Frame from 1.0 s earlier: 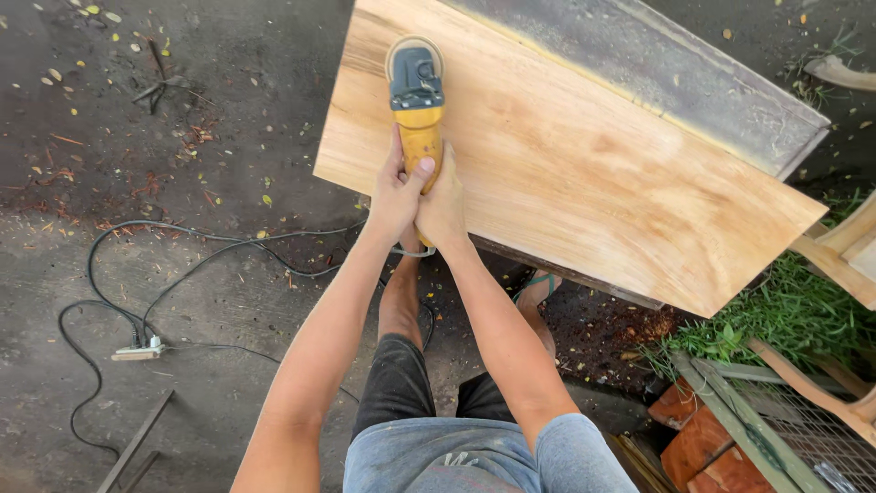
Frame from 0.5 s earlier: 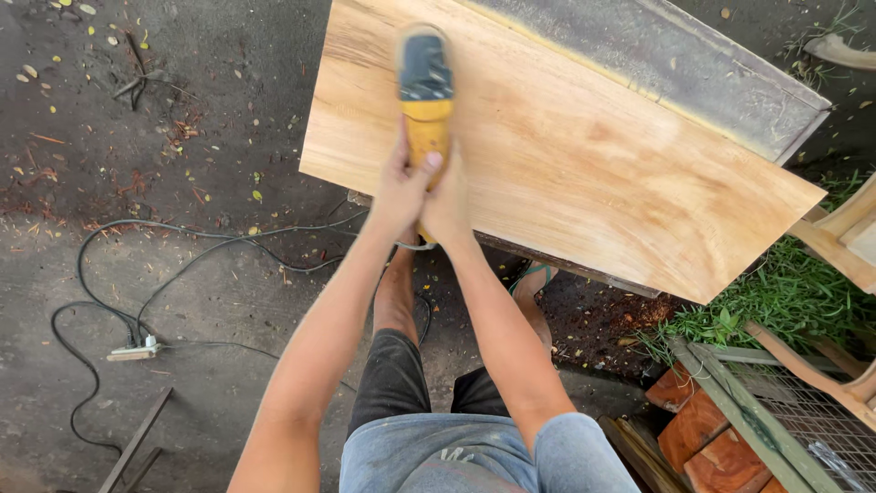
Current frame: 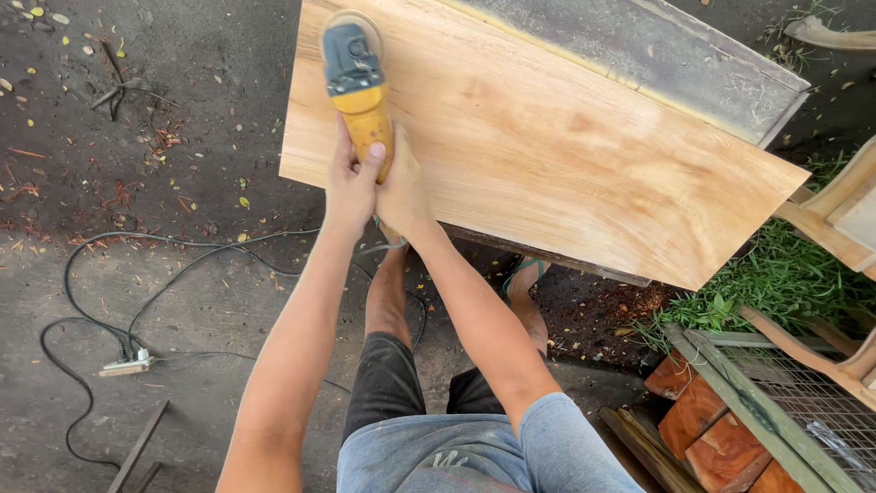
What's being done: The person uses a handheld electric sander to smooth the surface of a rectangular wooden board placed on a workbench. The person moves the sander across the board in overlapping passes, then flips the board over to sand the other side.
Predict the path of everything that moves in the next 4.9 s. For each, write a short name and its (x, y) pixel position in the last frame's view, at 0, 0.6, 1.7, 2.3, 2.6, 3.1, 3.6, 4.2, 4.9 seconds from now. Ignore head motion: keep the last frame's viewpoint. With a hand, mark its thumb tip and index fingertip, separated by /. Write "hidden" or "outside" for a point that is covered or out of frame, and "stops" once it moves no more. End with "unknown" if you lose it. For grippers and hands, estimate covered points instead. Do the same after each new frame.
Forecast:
yellow and black electric sander: (361, 104) (540, 182) (530, 168) (578, 177) (390, 84) (458, 123) (611, 192) (379, 55) (625, 170)
left hand: (385, 150)/(349, 118) (532, 216)/(504, 170) (533, 203)/(502, 162) (574, 209)/(546, 162) (406, 123)/(372, 83) (467, 162)/(431, 123) (607, 225)/(584, 175) (391, 94)/(355, 53) (624, 200)/(595, 153)
right hand: (362, 168)/(397, 124) (501, 214)/(531, 189) (501, 210)/(534, 182) (540, 209)/(563, 185) (380, 142)/(419, 98) (435, 174)/(468, 138) (575, 219)/(596, 202) (367, 111)/(398, 71) (588, 198)/(614, 180)

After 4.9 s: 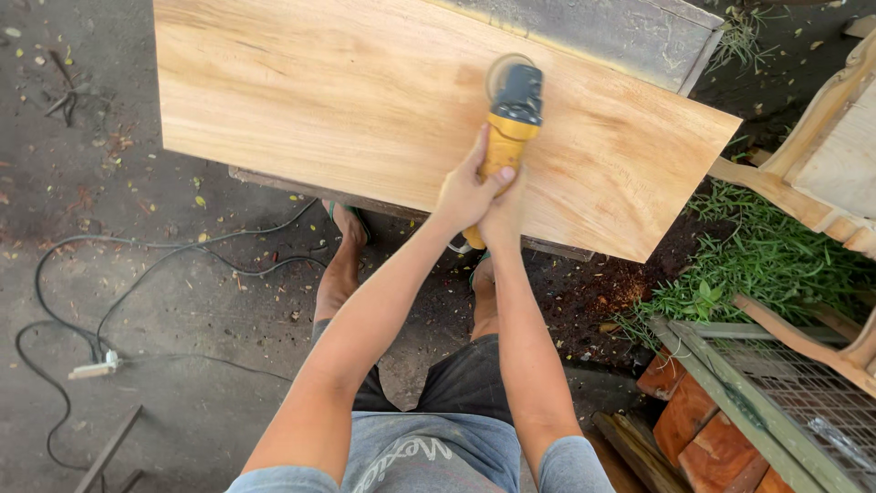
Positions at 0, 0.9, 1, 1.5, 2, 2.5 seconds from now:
yellow and black electric sander: (508, 137) (200, 111) (187, 114) (314, 168) (392, 163) (568, 239)
left hand: (508, 169)/(479, 124) (212, 145)/(179, 112) (197, 144)/(167, 115) (321, 198)/(293, 164) (406, 206)/(373, 164) (513, 296)/(544, 272)
right hand: (473, 171)/(502, 150) (202, 168)/(230, 133) (187, 168)/(210, 129) (288, 207)/(306, 174) (382, 207)/(394, 172) (524, 238)/(517, 224)

